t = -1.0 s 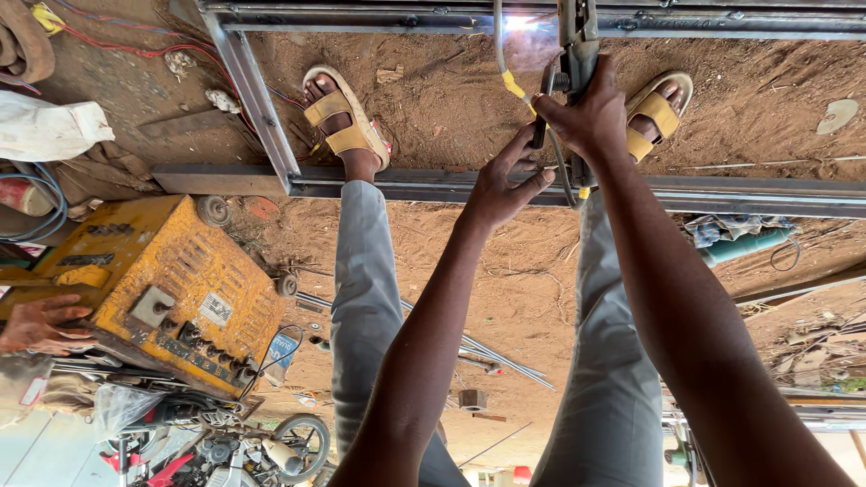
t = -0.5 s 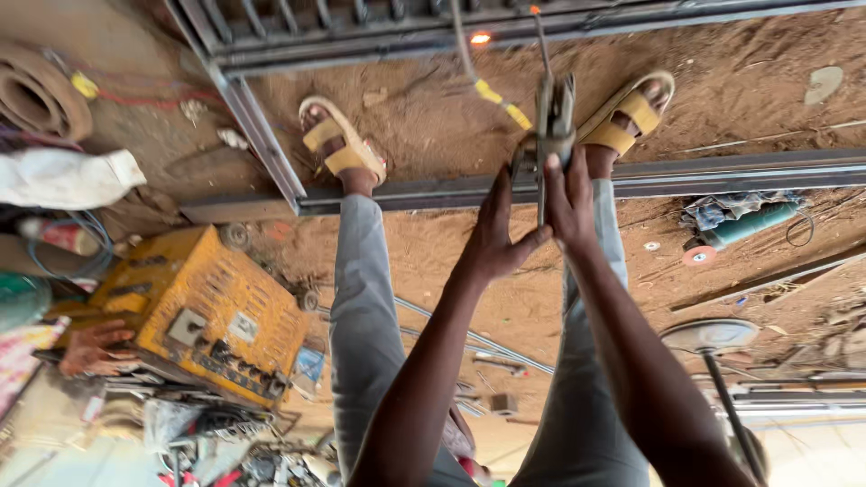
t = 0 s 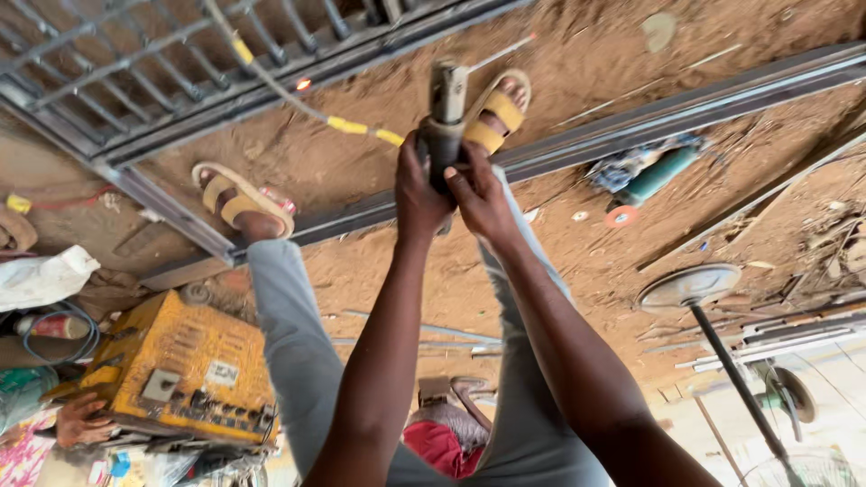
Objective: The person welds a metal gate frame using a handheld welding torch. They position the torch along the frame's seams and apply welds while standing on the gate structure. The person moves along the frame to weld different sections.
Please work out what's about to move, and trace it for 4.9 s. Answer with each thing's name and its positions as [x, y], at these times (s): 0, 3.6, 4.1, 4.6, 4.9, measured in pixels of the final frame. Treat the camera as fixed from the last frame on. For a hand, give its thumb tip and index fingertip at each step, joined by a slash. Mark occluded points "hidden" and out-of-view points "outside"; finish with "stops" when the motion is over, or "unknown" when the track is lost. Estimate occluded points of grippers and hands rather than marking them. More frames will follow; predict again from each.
welding torch (electrode holder): [444, 133] [518, 38] [520, 36] [525, 29] [528, 21]
left hand: [466, 171]/[415, 128] [540, 84]/[498, 34] [541, 83]/[490, 36] [541, 83]/[496, 26] [542, 77]/[495, 21]
right hand: [452, 172]/[459, 141] outside outside unknown

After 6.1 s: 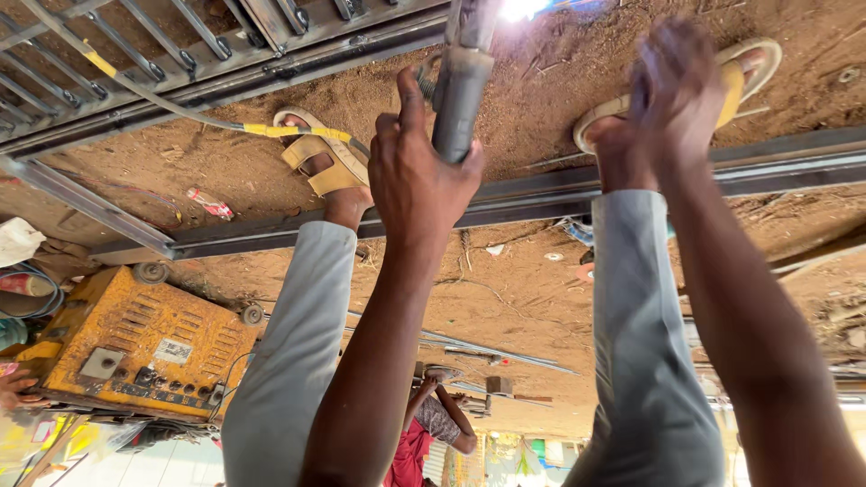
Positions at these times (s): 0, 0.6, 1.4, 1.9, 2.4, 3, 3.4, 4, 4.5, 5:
welding torch (electrode holder): [464, 70] [476, 74] [707, 34] [722, 20] [745, 17] [766, 10] [760, 8] stops
left hand: [468, 146]/[401, 65] [486, 145]/[410, 67] [710, 87]/outside [718, 85]/outside [731, 81]/outside [747, 92]/outside [735, 90]/outside [739, 89]/outside [734, 94]/outside [727, 99]/outside
right hand: [644, 71]/[642, 54] [546, 207]/[561, 177] [689, 168]/[704, 153] [697, 164]/[710, 149] [687, 159]/[698, 124] [656, 156]/[673, 120] [659, 158]/[677, 122] [653, 156]/[676, 117] stops

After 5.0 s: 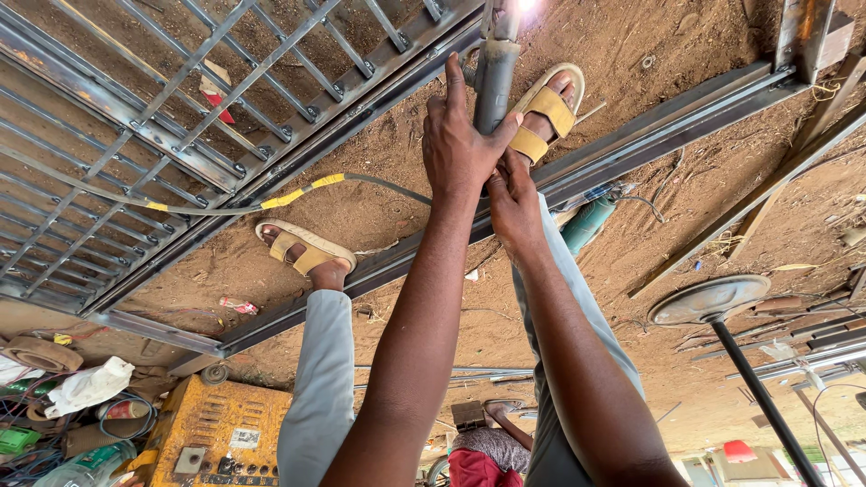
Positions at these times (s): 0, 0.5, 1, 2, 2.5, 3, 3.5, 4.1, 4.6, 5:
welding torch (electrode holder): [497, 60] [500, 60] [548, 34] outside outside outside outside outside outside outside
left hand: [517, 118]/[446, 56] [516, 124]/[448, 53] [557, 91]/[496, 14] outside outside outside outside outside outside outside
right hand: [489, 172]/[496, 140] [490, 173]/[496, 142] [520, 157]/[537, 123] [650, 109]/[671, 85] [648, 105]/[666, 82] [641, 103]/[657, 79] [626, 112]/[650, 77] [626, 110]/[648, 79] [625, 111]/[645, 78] [631, 107]/[648, 76]

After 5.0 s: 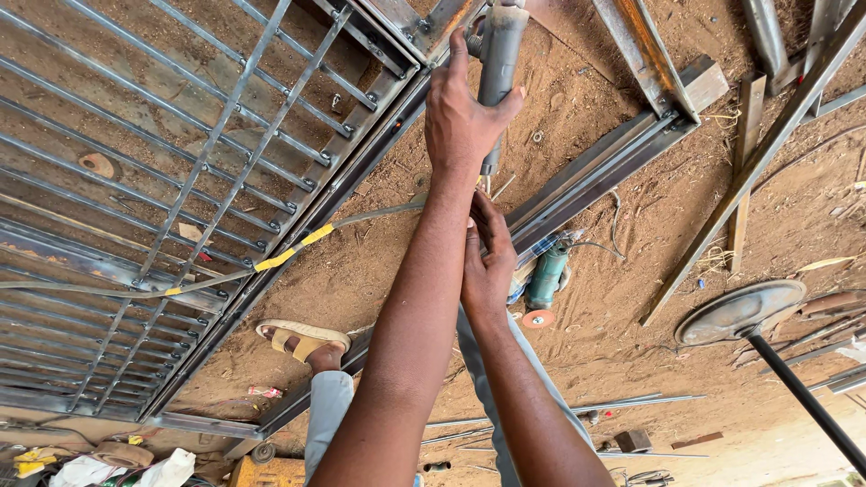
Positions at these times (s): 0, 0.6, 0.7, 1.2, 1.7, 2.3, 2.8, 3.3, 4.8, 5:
welding torch (electrode holder): [502, 41] [541, 22] [544, 18] [539, 22] [542, 24] [540, 24] [540, 25] [538, 25] [533, 39] [523, 82]
left hand: [515, 93]/[449, 33] [546, 57]/outside [551, 56]/outside [550, 48]/outside [555, 50]/outside [556, 50]/outside [557, 49]/outside [558, 46]/outside [555, 63]/outside [539, 122]/[485, 58]
right hand: [467, 220]/[478, 190] [493, 210]/[508, 185] [496, 208]/[511, 184] [497, 207]/[512, 183] [499, 206]/[511, 182] [501, 205]/[513, 182] [503, 205]/[513, 182] [504, 205]/[511, 181] [508, 203]/[523, 177] [504, 210]/[522, 189]

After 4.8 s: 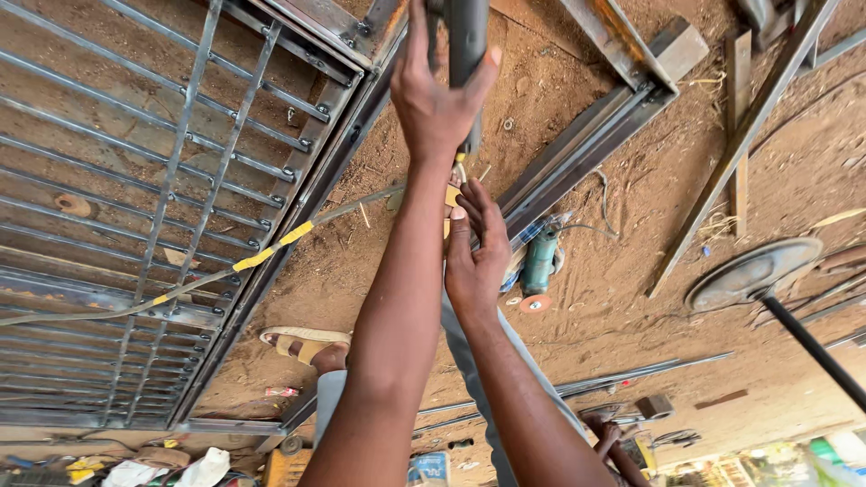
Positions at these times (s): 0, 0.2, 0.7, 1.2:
welding torch (electrode holder): [465, 35] [459, 82] [378, 238] [407, 393]
left hand: [492, 57]/outside [481, 122]/[417, 62] [419, 277]/[357, 227] [416, 428]/[378, 386]
right hand: [456, 210]/[470, 181] [454, 217]/[472, 192] [406, 283]/[395, 282] [419, 430]/[390, 407]

